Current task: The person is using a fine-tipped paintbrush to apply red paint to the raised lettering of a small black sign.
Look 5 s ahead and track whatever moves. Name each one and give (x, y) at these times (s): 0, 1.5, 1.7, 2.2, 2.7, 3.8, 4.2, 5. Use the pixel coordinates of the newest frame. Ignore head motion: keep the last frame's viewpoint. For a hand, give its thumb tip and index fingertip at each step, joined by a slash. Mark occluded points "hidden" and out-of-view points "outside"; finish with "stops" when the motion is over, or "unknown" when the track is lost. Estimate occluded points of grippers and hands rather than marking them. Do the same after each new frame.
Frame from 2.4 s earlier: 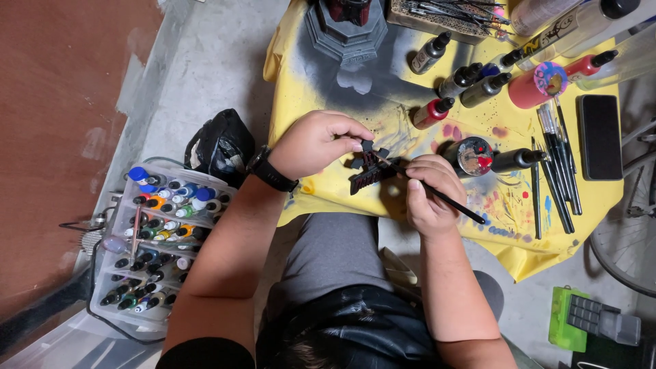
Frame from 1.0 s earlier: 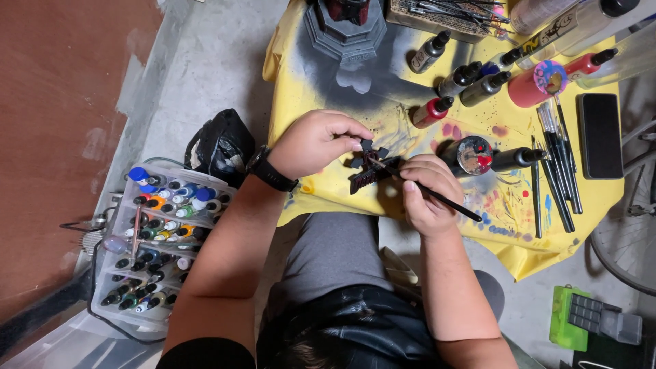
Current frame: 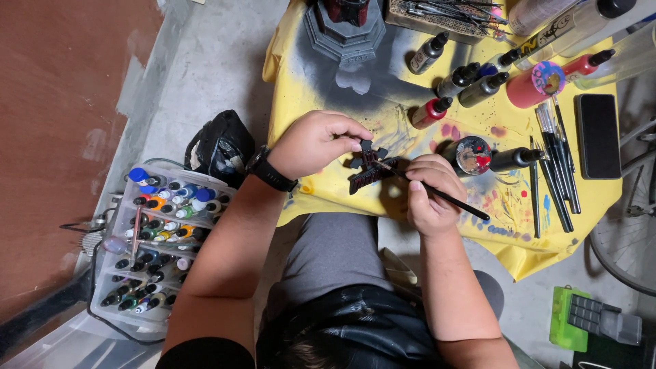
small black sign with a cross and red lettering: (371, 169) (370, 168) (370, 169) (370, 169) (371, 169) (376, 164) (376, 161) (359, 88)
black fine-tipped paintbrush: (432, 190) (434, 190) (433, 191) (437, 188) (433, 193) (482, 222) (476, 216) (470, 203)
left hand: (358, 143)/(369, 136) (359, 143)/(369, 137) (359, 142)/(369, 137) (359, 143)/(369, 137) (358, 142)/(369, 136) (361, 147)/(371, 137) (356, 151)/(366, 136) (347, 65)/(359, 58)
right hand: (413, 176)/(408, 175) (414, 177)/(410, 175) (413, 178)/(409, 177) (418, 173)/(416, 171) (413, 181)/(409, 181) (475, 217)/(467, 209) (471, 210)/(467, 204) (468, 200)/(462, 197)

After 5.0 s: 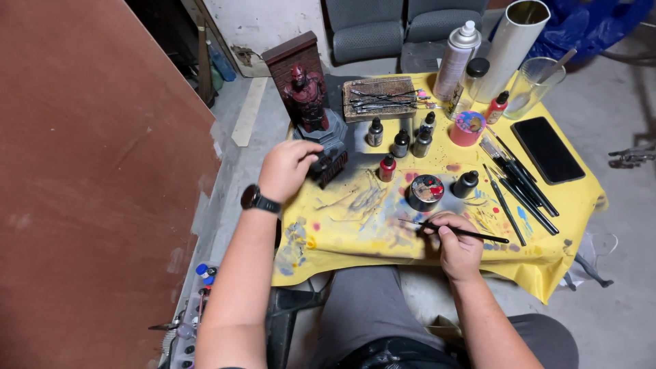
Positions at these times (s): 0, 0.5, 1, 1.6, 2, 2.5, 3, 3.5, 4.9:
small black sign with a cross and red lettering: (328, 166) (325, 146) (335, 178) (345, 199) stops
black fine-tipped paintbrush: (454, 231) (452, 227) (453, 230) (454, 236) (516, 257) (489, 204) (491, 213) stops
left hand: (315, 155)/(321, 149) (316, 133)/(324, 127) (314, 172)/(316, 162) (326, 188)/(329, 180) (311, 182)/(319, 174) (367, 315)/(378, 322) (343, 282)/(351, 279) (389, 284)/(392, 264) (401, 314)/(396, 314)
right hand: (439, 225)/(433, 224) (440, 224)/(432, 224) (438, 225)/(430, 224) (441, 228)/(434, 228) (497, 248)/(499, 246) (479, 236)/(484, 206) (582, 221)/(563, 213) (450, 207)/(443, 203) (433, 306)/(445, 314)

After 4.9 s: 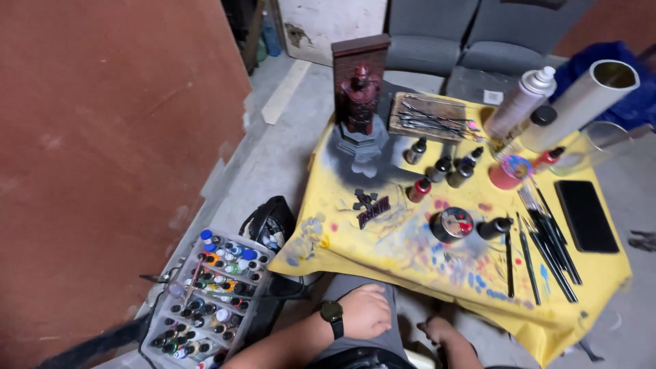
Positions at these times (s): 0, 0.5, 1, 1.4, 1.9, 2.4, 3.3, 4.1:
right hand: (415, 322)/(425, 332) (415, 327)/(417, 329) (420, 327)/(421, 329) (417, 323)/(418, 324) (419, 320)/(420, 322) (421, 322)/(419, 322) (415, 314)/(418, 317) (415, 315)/(418, 317)

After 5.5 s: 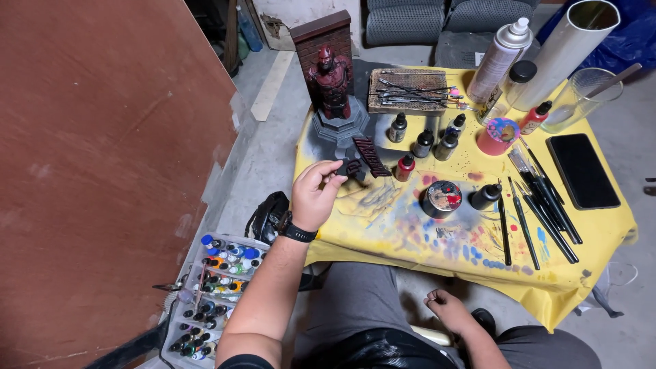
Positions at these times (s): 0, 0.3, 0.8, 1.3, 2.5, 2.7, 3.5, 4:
small black sign with a cross and red lettering: (364, 161) (362, 162) (365, 164) (366, 171) (343, 155) (345, 144) (344, 125) (344, 126)
left hand: (343, 176)/(340, 165) (342, 177)/(339, 166) (343, 179)/(342, 167) (342, 179)/(346, 168) (328, 139)/(349, 144) (327, 127)/(348, 131) (324, 113)/(345, 115) (326, 115)/(340, 117)

